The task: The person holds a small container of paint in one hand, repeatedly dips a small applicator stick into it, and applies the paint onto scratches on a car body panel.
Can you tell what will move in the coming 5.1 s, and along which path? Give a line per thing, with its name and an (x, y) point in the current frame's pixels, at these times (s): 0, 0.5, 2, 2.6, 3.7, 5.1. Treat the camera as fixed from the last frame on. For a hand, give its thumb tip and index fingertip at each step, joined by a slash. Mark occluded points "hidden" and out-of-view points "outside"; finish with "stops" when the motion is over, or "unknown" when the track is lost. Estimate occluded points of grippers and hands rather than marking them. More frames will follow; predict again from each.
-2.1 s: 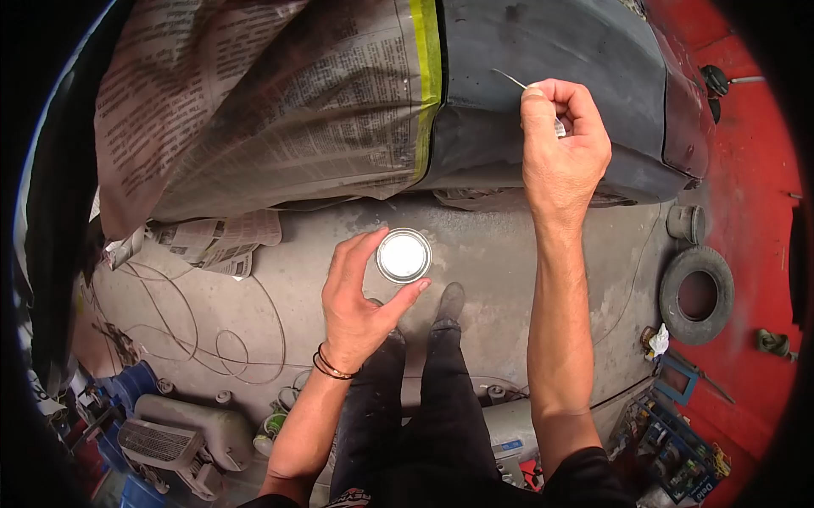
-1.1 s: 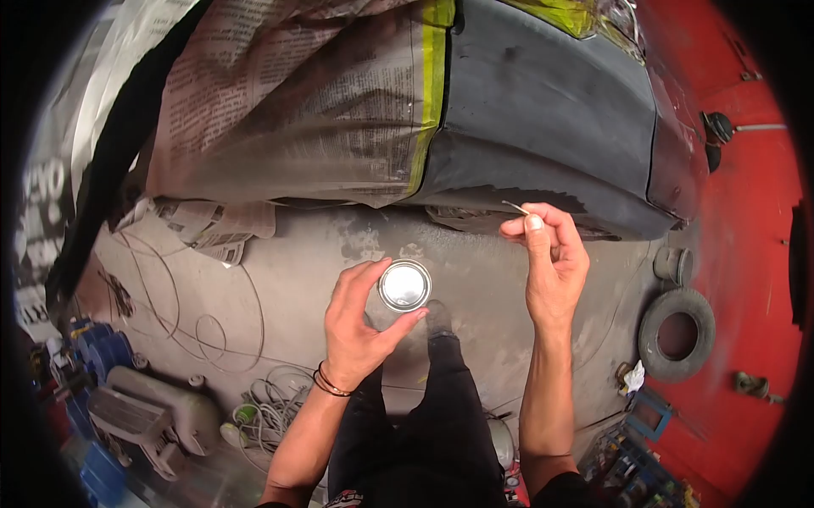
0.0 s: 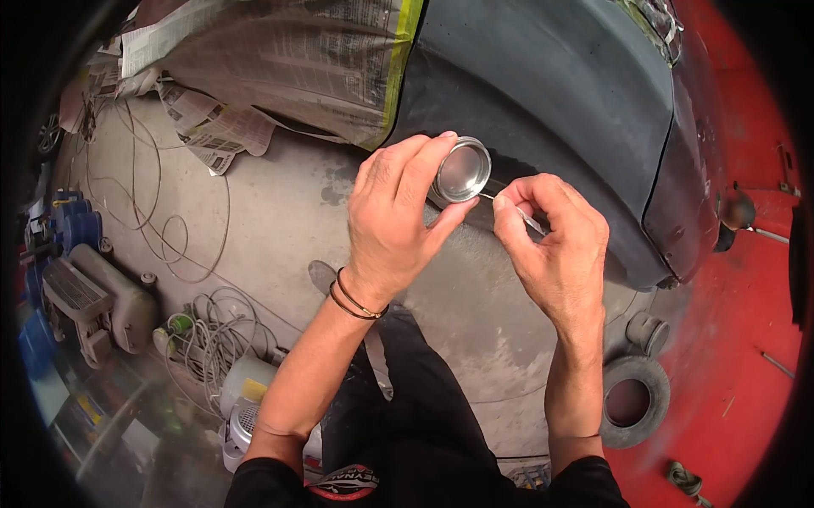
small metal paint can: (458, 171) (457, 175) (422, 187) hidden (416, 187) hidden
thin applicator stick: (509, 207) (510, 209) (531, 88) (531, 87) stops
left hand: (458, 198)/(451, 135) (458, 202)/(447, 140) (432, 215)/(401, 156) unknown
right hand: (506, 207)/(515, 200) (510, 209)/(519, 203) (533, 87)/(539, 93) (533, 88)/(539, 93) (541, 86)/(545, 91) (541, 86)/(545, 93)

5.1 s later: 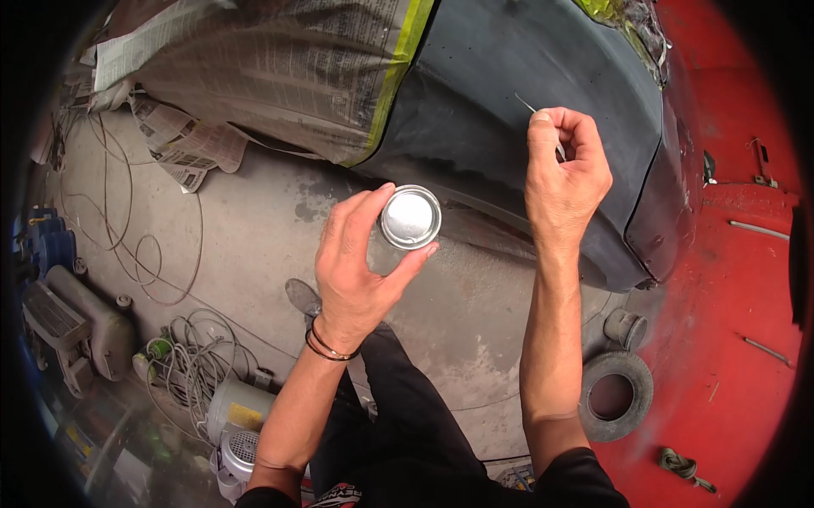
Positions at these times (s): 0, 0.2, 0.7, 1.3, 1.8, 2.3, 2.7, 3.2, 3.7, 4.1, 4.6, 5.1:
small metal paint can: hidden (410, 217) (437, 170) (447, 167) (446, 170) (441, 183) (425, 182) (420, 178) (417, 178) (420, 181) (425, 180) (440, 180)
thin applicator stick: (535, 112) (535, 110) (520, 143) (502, 188) (516, 193) (546, 100) (517, 73) (511, 70) (511, 70) (542, 94) (548, 108) (550, 107)
right hand: (540, 114)/(543, 121) (541, 112)/(542, 119) (526, 142)/(527, 143) (504, 187)/(507, 184) (523, 192)/(524, 190) (549, 102)/(546, 110) (515, 71)/(519, 81) (512, 70)/(518, 79) (516, 71)/(520, 80) (542, 94)/(543, 101) (551, 105)/(550, 114) (553, 105)/(551, 113)

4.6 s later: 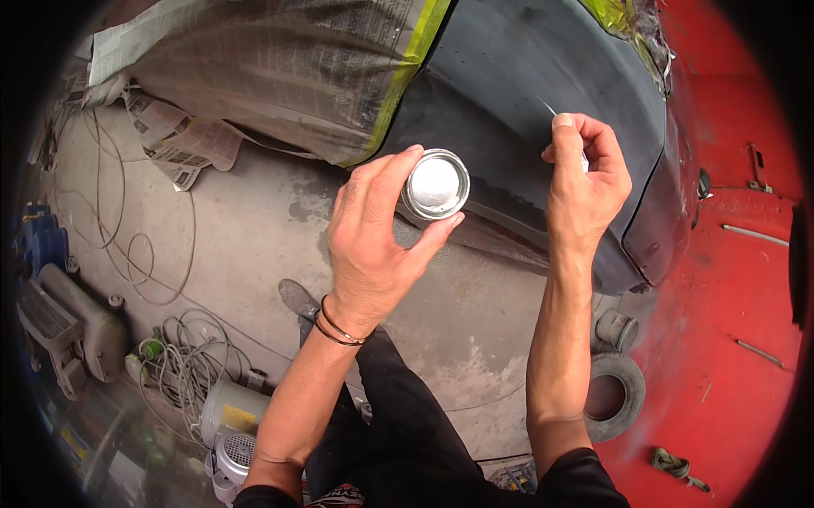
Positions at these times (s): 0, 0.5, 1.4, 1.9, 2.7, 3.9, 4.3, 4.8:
small metal paint can: (432, 187) (447, 187) (447, 191) (454, 186) (456, 194) (452, 198) stops
thin applicator stick: (557, 117) (559, 116) (557, 112) (520, 207) (540, 212) (539, 134) (540, 132) (545, 141)
left hand: (444, 213)/(419, 149) (456, 214)/(436, 149) (457, 220)/(436, 156) (458, 212)/(446, 148) (460, 220)/(448, 158) (462, 226)/(438, 162) stops
right hand: (561, 114)/(558, 123) (562, 115)/(558, 122) (561, 112)/(559, 120) (519, 202)/(521, 201) (544, 215)/(548, 217) (544, 134)/(546, 138) (543, 136)/(545, 138) (548, 142)/(550, 144)

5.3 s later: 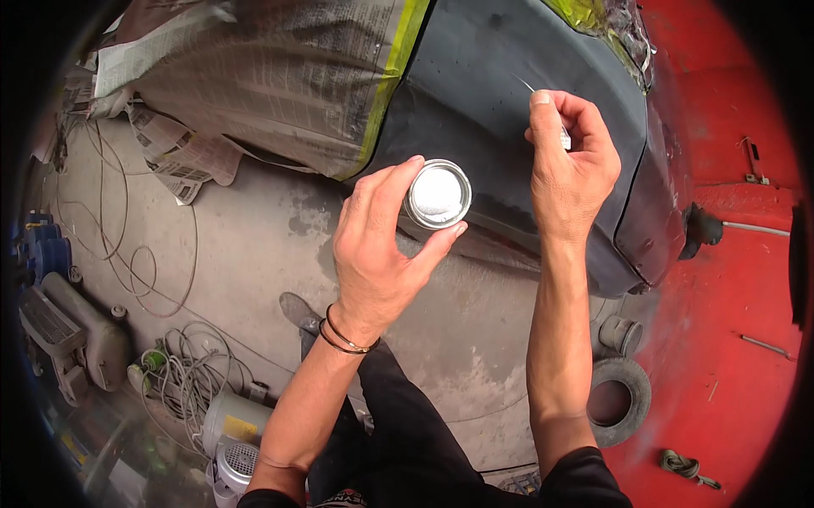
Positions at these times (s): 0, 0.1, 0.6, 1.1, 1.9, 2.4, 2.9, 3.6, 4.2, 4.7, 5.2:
small metal paint can: (436, 197) (430, 195) (420, 196) (414, 190) (416, 186) (425, 185) (484, 222) (390, 446) (523, 422) (538, 406) (567, 391)
thin applicator stick: (535, 93) (535, 91) (527, 55) (523, 51) (532, 57) (554, 141) (576, 204) (482, 407) (581, 393) (602, 387) (607, 391)
left hand: (445, 223)/(418, 159) (441, 222)/(412, 158) (436, 223)/(401, 157) (430, 219)/(394, 151) (432, 215)/(397, 147) (440, 216)/(409, 147) (487, 248)/(479, 187) (410, 456)/(376, 423) (523, 430)/(531, 403) (541, 411)/(536, 393) (564, 395)/(575, 379)
right hand: (537, 95)/(539, 102) (537, 91)/(538, 98) (529, 56)/(533, 63) (524, 48)/(530, 60) (530, 54)/(535, 66) (555, 144)/(555, 148) (576, 208)/(576, 210) (480, 399)/(476, 395) (581, 392)/(578, 385) (599, 388)/(598, 382) (604, 393)/(605, 384)

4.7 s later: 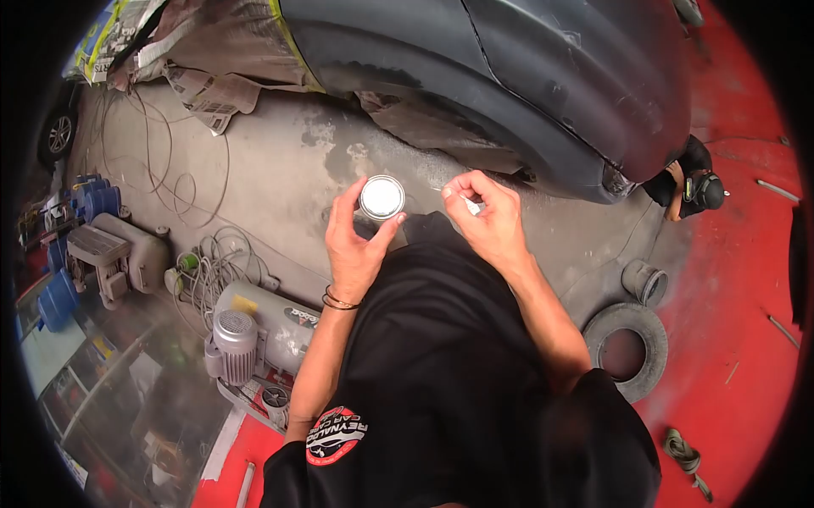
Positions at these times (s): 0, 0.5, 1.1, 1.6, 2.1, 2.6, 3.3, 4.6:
small metal paint can: (379, 202) (400, 184) (407, 175) (401, 173) (381, 203) (375, 197) stops
thin applicator stick: (458, 197) (459, 198) (448, 191) (477, 154) hidden hidden (487, 112) hidden
left hand: (394, 217)/(364, 179) (412, 199)/(387, 160) (419, 192)/(397, 149) (414, 189)/(389, 150) (393, 215)/(368, 181) (387, 210)/(359, 176) stops
right hand: (447, 193)/(451, 190) (450, 197)/(456, 191) (442, 189)/(448, 183) (473, 153)/(477, 155) (470, 150)/(474, 146) (460, 148)/(466, 143) (478, 106)/(485, 105) (479, 110)/(485, 108)

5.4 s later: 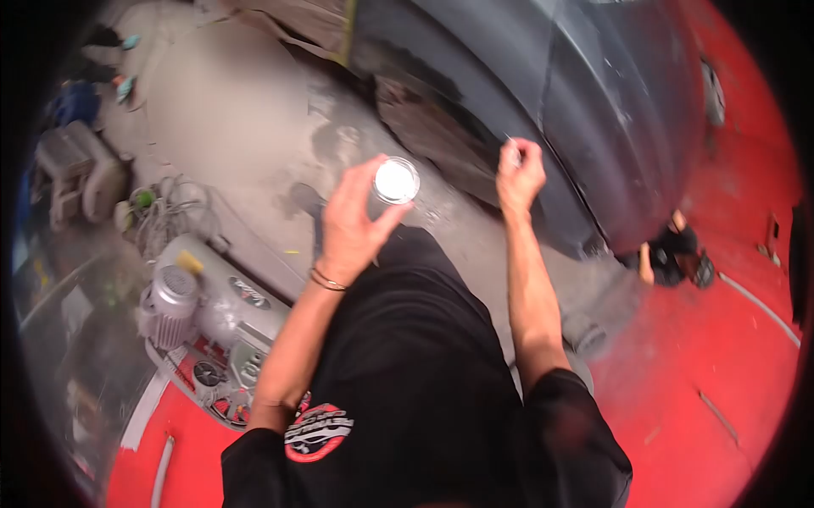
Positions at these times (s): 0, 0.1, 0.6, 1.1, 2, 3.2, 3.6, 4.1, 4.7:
small metal paint can: (393, 184) (394, 186) (401, 183) (408, 177) (361, 143) (418, 152) stops
thin applicator stick: (514, 146) (513, 147) (513, 145) (515, 146) hidden (472, 182) (517, 178) (511, 148) (500, 174)
left hand: (403, 204)/(383, 158) (406, 205)/(386, 158) (409, 201)/(393, 154) (417, 197)/(402, 148) (365, 166)/(358, 116) (417, 166)/(424, 140) (420, 170)/(428, 146) (422, 176)/(432, 152) (420, 172)/(428, 144)
right hand: (511, 144)/(515, 146) (509, 143)/(515, 145) (509, 141)/(515, 145) (511, 142)/(515, 146) (438, 139)/(440, 131) (469, 183)/(477, 184) (515, 184)/(516, 184) (514, 157)/(516, 156) (500, 181)/(501, 181)

